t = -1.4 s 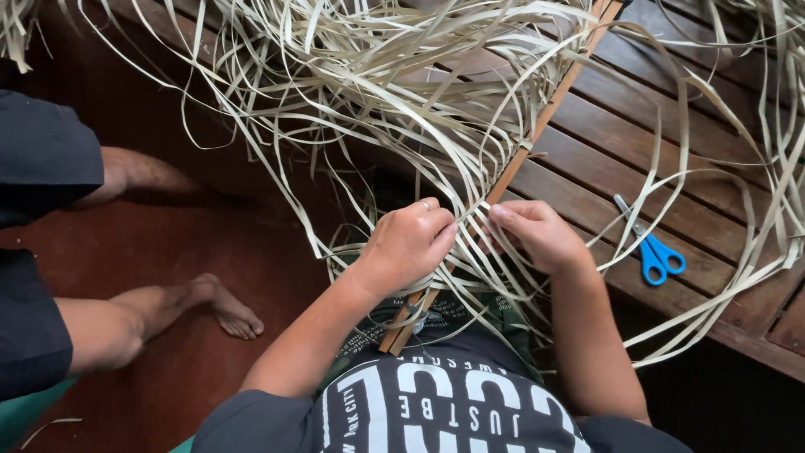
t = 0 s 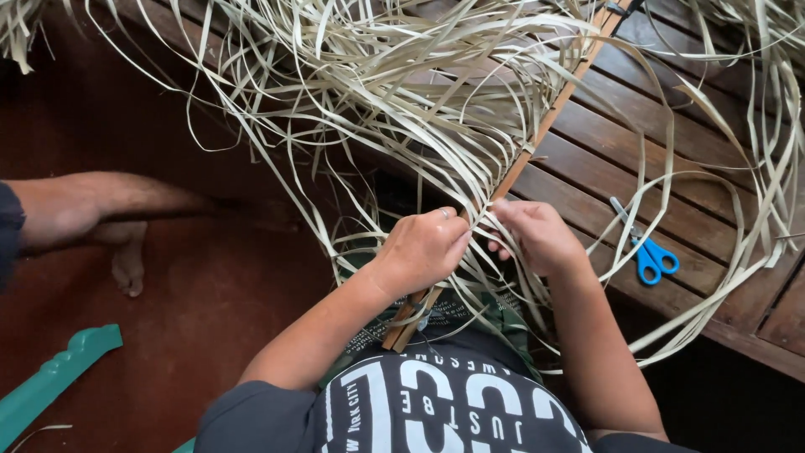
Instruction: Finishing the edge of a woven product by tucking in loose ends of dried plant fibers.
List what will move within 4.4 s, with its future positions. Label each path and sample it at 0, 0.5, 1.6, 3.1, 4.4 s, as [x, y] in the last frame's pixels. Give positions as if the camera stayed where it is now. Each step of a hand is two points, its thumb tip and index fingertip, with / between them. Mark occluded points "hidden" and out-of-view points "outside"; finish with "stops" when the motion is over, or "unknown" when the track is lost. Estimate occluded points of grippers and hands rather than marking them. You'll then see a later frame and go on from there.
dried plant fiber strips: [477, 221] [477, 219] [454, 218] [463, 235] [463, 209]
left hand: [467, 234]/[453, 245] [466, 233]/[452, 242] [445, 241]/[438, 247] [448, 233]/[438, 233] [458, 225]/[456, 221]
right hand: [485, 209]/[486, 223] [490, 197]/[492, 220] [465, 210]/[468, 212] [464, 256]/[465, 259] [466, 220]/[469, 215]

